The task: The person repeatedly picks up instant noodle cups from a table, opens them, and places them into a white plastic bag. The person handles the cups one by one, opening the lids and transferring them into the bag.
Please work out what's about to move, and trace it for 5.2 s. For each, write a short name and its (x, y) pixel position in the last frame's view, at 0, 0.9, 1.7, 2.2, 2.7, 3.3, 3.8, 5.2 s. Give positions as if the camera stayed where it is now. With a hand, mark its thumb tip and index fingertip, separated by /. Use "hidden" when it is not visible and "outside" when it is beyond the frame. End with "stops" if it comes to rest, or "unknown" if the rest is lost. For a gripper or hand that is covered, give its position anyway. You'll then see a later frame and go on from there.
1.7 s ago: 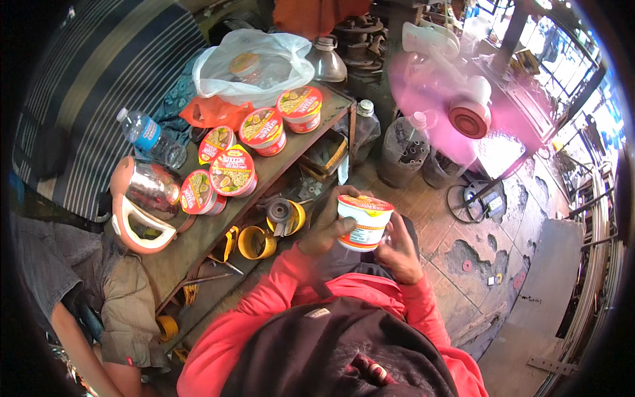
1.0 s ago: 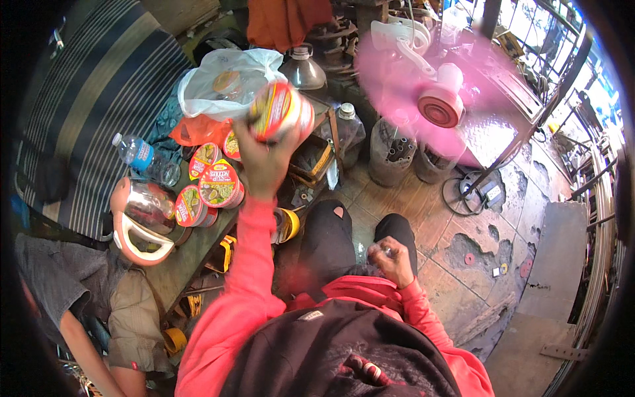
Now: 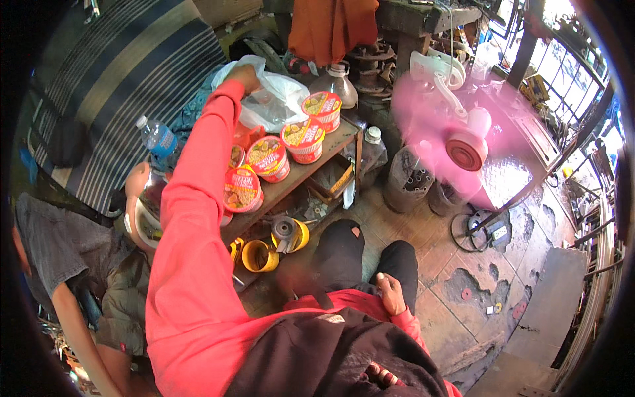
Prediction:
yellow-lidded instant noodle cup: hidden (256, 94) (280, 226) (287, 264) (286, 244) (354, 219) (350, 226) (317, 231)
clear plastic wrapper: (383, 283) (353, 203) hidden hidden hidden hidden hidden hidden
clear plastic wrapper: hidden hidden (308, 233) (312, 278) (311, 262) (387, 222) (390, 226) hidden
left hand: (258, 84)/(250, 80) (267, 76)/(258, 77) (285, 238)/(271, 196) (291, 276)/(277, 238) (291, 256)/(271, 218) (358, 242)/(343, 191) (353, 238)/(342, 205) (320, 239)/(300, 209)
right hand: (380, 276)/(377, 287) (350, 212)/(356, 189) (267, 85)/(261, 75) (263, 89)/(264, 84) (255, 75)/(257, 63) (370, 231)/(377, 215) (388, 232)/(394, 214) (318, 204)/(328, 174)

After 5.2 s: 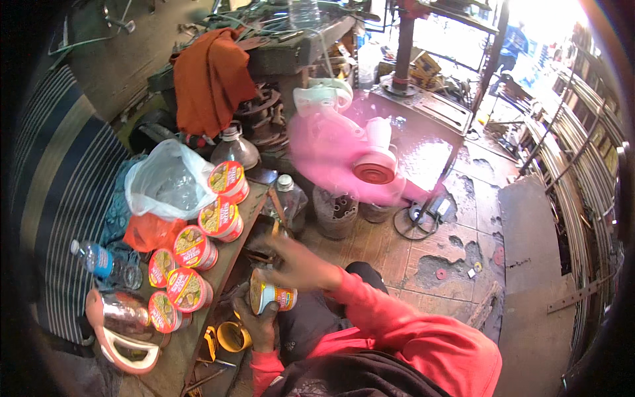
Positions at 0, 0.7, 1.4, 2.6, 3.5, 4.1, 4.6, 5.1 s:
yellow-lidded instant noodle cup: (272, 295) (310, 275) (323, 286) (333, 288) (338, 281) (336, 280) (297, 283) (293, 289)
left hand: (278, 303)/(247, 283) (327, 279)/(292, 269) (344, 294)/(309, 278) (325, 292)/(325, 275) (347, 298)/(330, 274) (335, 297)/(319, 266) (317, 289)/(270, 277) (312, 293)/(264, 288)
right hand: (260, 274)/(256, 242) (331, 293)/(338, 286) (339, 297)/(345, 294) (357, 285)/(355, 284) (362, 281)/(360, 283) (350, 289)/(346, 269) (321, 291)/(313, 273) (317, 298)/(313, 276)

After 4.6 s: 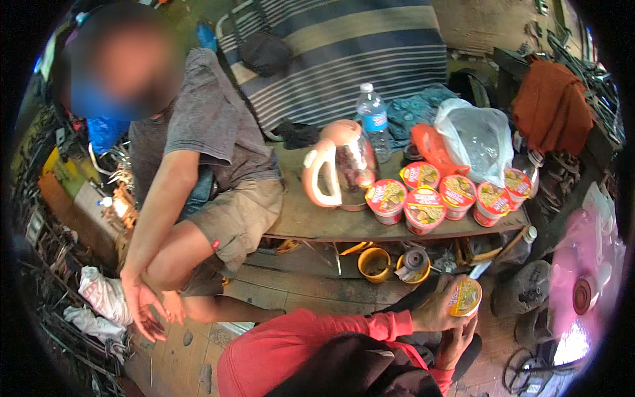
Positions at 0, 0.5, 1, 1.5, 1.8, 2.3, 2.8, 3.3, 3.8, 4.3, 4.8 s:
yellow-lidded instant noodle cup: (464, 297) (456, 296) (465, 292) (462, 288) (465, 284) (465, 283) (467, 288) (460, 319) (432, 344) (425, 304) (347, 213)
clear plastic wrapper: hidden hidden hidden (471, 312) (472, 310) (473, 311) (477, 316) (484, 323) (456, 354) (469, 372) (434, 358)
left hand: (467, 316)/(464, 271) (460, 314)/(449, 271) (471, 307)/(458, 274) (469, 300)/(462, 278) (469, 298)/(461, 271) (470, 302)/(463, 268) (471, 308)/(469, 271) (463, 310)/(475, 286) (436, 337)/(462, 329) (401, 307)/(438, 276) (365, 228)/(336, 212)
right hand: (463, 320)/(472, 305) (453, 320)/(470, 306) (462, 318)/(475, 310) (466, 313)/(476, 307) (470, 305)/(479, 298) (468, 310)/(479, 295) (478, 309)/(487, 304) (500, 315)/(493, 311) (439, 370)/(456, 341) (486, 371)/(477, 364) (426, 356)/(430, 352)

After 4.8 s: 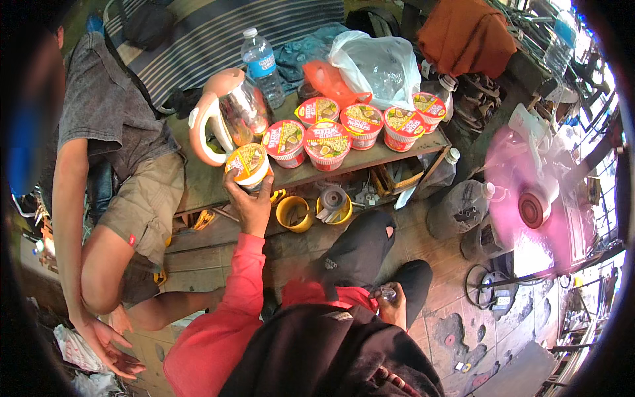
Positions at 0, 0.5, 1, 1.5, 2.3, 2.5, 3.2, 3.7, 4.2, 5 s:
steel kettle with pink handle: (228, 115) (228, 115) (231, 112) (242, 97) (251, 86) stops
clear plastic wrapper: (387, 293) (379, 293) (380, 296) (381, 294) (386, 309) (392, 311) (429, 324) hidden hidden hidden
left hand: (271, 178)/(237, 169) (201, 144)/(181, 140) (201, 129)/(201, 130) (207, 108)/(209, 108) (206, 66)/(190, 60) (327, 32)/(331, 19) (341, 76)/(327, 56) (343, 68)/(337, 73) (349, 22)/(347, 26) unknown
right hand: (378, 293)/(381, 288) (370, 291)/(372, 291) (373, 290)/(372, 289) (376, 287)/(375, 287) (385, 299)/(382, 305) (460, 277)/(439, 295) (419, 340)/(433, 304) (368, 90)/(370, 85) (396, 113)/(415, 120) unknown

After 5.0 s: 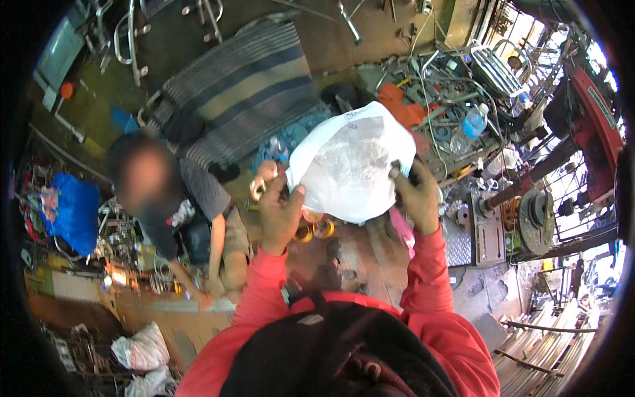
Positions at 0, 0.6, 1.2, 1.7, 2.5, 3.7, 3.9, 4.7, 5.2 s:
white plastic bag: (351, 164) (376, 275) (317, 289) (334, 335) (351, 326) (416, 318) (395, 312) (343, 314) (353, 312)
left hand: (300, 184)/(299, 175) (374, 288)/(361, 280) (351, 337)/(349, 330) (337, 320)/(342, 318) (369, 332)/(367, 328) (400, 348)/(404, 343) (402, 339)/(401, 332) (357, 301)/(355, 296) (367, 314)/(362, 305)
right hand: (392, 172)/(396, 176) (384, 224)/(391, 215) (316, 298)/(307, 287) (334, 349)/(341, 336) (383, 313)/(374, 310) (412, 318)/(400, 306) (413, 316)/(400, 313) (367, 324)/(371, 313) (378, 314)/(378, 311)

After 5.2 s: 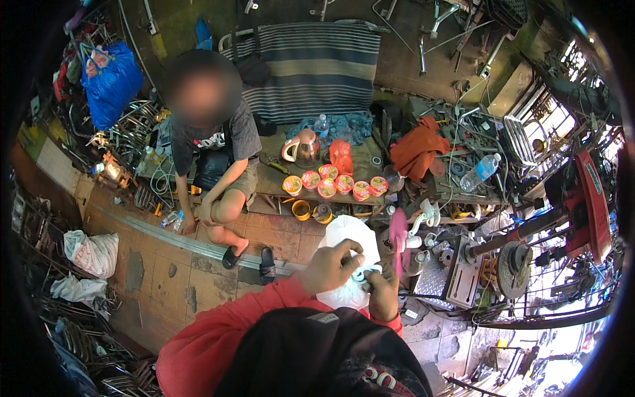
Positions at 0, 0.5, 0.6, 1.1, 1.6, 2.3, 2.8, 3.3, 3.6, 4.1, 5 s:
white plastic bag: (348, 260) (359, 255) (361, 255) (349, 246) (356, 245) (337, 239) (354, 119) (405, 86) (407, 51) (416, 22) (443, 31)
left hand: (362, 263)/(359, 255) (356, 291)/(355, 286) (344, 292)/(343, 287) (372, 259)/(371, 248) (374, 277)/(384, 234) (333, 208)/(338, 209) (365, 75)/(348, 81) (429, 52)/(415, 48) (423, 20)/(412, 20) outside (448, 5)/(447, 3)
right hand: (366, 273)/(368, 271) (403, 256)/(402, 257) (412, 253)/(409, 254) (373, 263)/(378, 251) (378, 262)/(372, 260) (397, 229)/(409, 208) (435, 327)/(415, 315) (493, 321)/(459, 287) (463, 203)/(421, 171) (433, 222)/(420, 225) (442, 200)/(429, 202)

